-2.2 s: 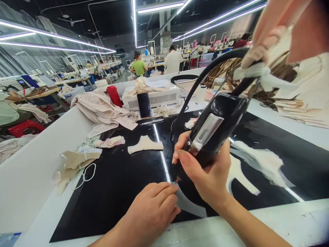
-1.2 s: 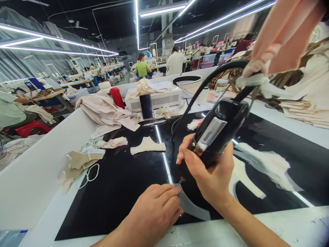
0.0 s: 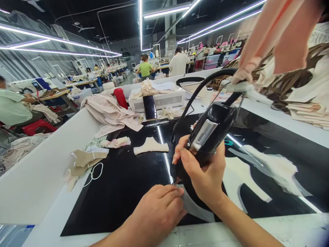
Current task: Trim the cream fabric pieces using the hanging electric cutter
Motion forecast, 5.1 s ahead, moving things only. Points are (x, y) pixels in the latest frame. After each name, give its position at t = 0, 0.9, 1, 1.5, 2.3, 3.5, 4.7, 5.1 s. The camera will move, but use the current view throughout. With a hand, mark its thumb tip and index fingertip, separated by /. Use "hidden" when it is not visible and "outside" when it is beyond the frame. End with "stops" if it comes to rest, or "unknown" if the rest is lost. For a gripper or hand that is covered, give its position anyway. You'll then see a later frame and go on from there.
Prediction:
black electric cutter: (207, 137) (318, 165) (320, 166) (314, 172) (322, 173) (204, 156) (189, 158) (192, 155)
sheer Y-shaped fabric piece: (188, 202) (190, 202) (190, 202) (193, 205) (186, 198) (163, 204) (160, 206) (161, 206)
left hand: (189, 211)/(184, 208) (190, 216)/(189, 204) (190, 216)/(189, 204) (201, 228)/(198, 210) (205, 236)/(204, 216) (156, 212)/(160, 200) (151, 218)/(157, 212) (154, 210)/(158, 200)
right hand: (179, 148)/(196, 140) (249, 179)/(263, 168) (248, 180)/(264, 168) (244, 185)/(265, 169) (247, 184)/(263, 171) (168, 172)/(181, 155) (156, 175)/(171, 160) (159, 172)/(174, 149)

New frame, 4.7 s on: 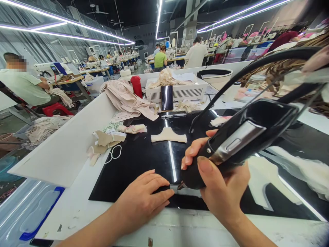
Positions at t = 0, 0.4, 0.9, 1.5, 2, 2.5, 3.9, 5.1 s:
black electric cutter: (239, 141) (243, 138) (238, 140) (235, 142) (227, 141) (227, 145) (289, 147) (284, 133)
sheer Y-shaped fabric piece: (177, 189) (178, 190) (178, 189) (177, 190) (177, 190) (176, 190) (203, 191) (208, 192)
left hand: (169, 199)/(175, 194) (171, 192)/(175, 185) (172, 191)/(174, 189) (170, 196)/(174, 193) (169, 195)/(173, 192) (167, 193)/(173, 189) (192, 209)/(203, 182) (195, 213)/(204, 189)
right hand: (197, 155)/(209, 143) (200, 152)/(213, 133) (194, 154)/(208, 145) (190, 155)/(208, 147) (189, 151)/(202, 143) (188, 155)/(201, 143) (246, 145)/(263, 126) (238, 136)/(259, 122)

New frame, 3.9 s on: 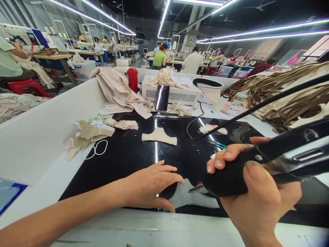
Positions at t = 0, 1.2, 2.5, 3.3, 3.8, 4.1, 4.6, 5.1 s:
black electric cutter: (278, 163) (270, 149) (256, 157) (256, 178) (287, 166) (293, 159) (279, 145) (265, 140)
sheer Y-shaped fabric piece: (186, 194) (190, 195) (183, 196) (178, 191) (181, 191) (169, 176) (172, 179) (170, 179)
left hand: (174, 211)/(187, 185) (176, 216)/(187, 192) (179, 226)/(187, 182) (179, 222)/(187, 189) (166, 195)/(167, 197) (155, 162)/(158, 168) (178, 202)/(180, 178) (172, 206)/(177, 178)
right hand: (241, 156)/(254, 139) (230, 146)/(248, 135) (221, 156)/(235, 143) (220, 178)/(228, 156) (251, 159)/(264, 143) (247, 157)/(259, 142) (227, 150)/(239, 138) (220, 147)/(229, 138)

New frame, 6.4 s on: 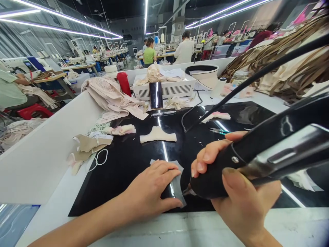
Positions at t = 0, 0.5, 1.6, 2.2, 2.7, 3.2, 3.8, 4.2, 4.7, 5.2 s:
black electric cutter: (275, 154) (284, 149) (292, 162) (284, 152) (273, 159) (275, 167) (320, 146) outside (311, 134) (316, 105)
sheer Y-shaped fabric piece: (175, 178) (176, 177) (187, 190) (185, 181) (183, 182) (182, 186) (189, 187) (192, 184) (188, 185) (182, 187)
left hand: (182, 209)/(184, 174) (179, 202)/(182, 175) (177, 197)/(185, 189) (179, 206)/(189, 189) (181, 215)/(191, 188) (183, 216)/(189, 192) (190, 222)/(196, 188) (190, 222)/(196, 189) (184, 197)/(190, 178) (173, 179)/(176, 181)
right hand: (224, 166)/(231, 139) (220, 162)/(232, 139) (232, 167)/(244, 142) (225, 156)/(240, 135) (216, 162)/(231, 141) (217, 172)/(228, 146) (241, 152)/(257, 134) (246, 145)/(267, 128) (244, 141)/(263, 126) (227, 174)/(230, 165)

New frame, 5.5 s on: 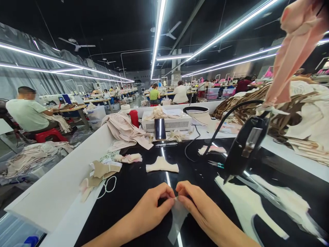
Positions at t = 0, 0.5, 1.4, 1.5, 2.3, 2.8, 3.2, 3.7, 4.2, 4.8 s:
sheer Y-shaped fabric piece: (178, 214) (163, 163) stops
sheer Y-shaped fabric piece: hidden hidden hidden hidden (240, 201) (246, 207) (272, 161) (272, 240) (222, 243) (203, 227)
left hand: (174, 199)/(174, 203) (161, 162)/(158, 154) (157, 163)/(159, 156) (156, 162)/(158, 155) (222, 233)/(231, 233) (240, 244)/(243, 229) (240, 245)/(240, 228) (228, 200)/(233, 216) (222, 220)/(213, 222) (201, 207)/(192, 210)
right hand: (179, 193)/(176, 196) (169, 162)/(167, 165) (167, 163)/(165, 162) (166, 164)/(164, 161) (252, 225)/(245, 228) (258, 210)/(254, 218) (301, 166)/(286, 168) outside (239, 227)/(223, 218) (227, 242)/outside

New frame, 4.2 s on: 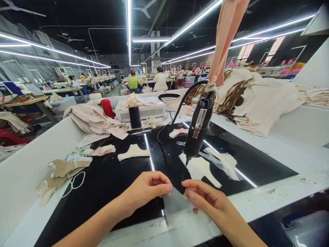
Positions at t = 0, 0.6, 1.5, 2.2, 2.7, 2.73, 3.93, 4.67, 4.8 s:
sheer Y-shaped fabric piece: (176, 204) (163, 197) (157, 184) (159, 184) (159, 184) (159, 184) hidden hidden hidden
sheer Y-shaped fabric piece: hidden hidden hidden (217, 156) (220, 159) (220, 158) (176, 202) (159, 182) (158, 181)
left hand: (175, 188)/(171, 191) (162, 182)/(156, 186) (155, 181)/(155, 189) (153, 185)/(157, 184) (153, 187)/(157, 186) (153, 187)/(158, 186) (166, 209)/(168, 186) (154, 175)/(154, 180) (156, 177)/(154, 182)
right hand: (187, 190)/(180, 186) (178, 204)/(180, 208) (168, 187)/(164, 193) (218, 166)/(215, 164) (224, 154)/(219, 156) (223, 155)/(220, 156) (186, 189)/(194, 205) (171, 186)/(168, 183) (162, 191)/(161, 188)

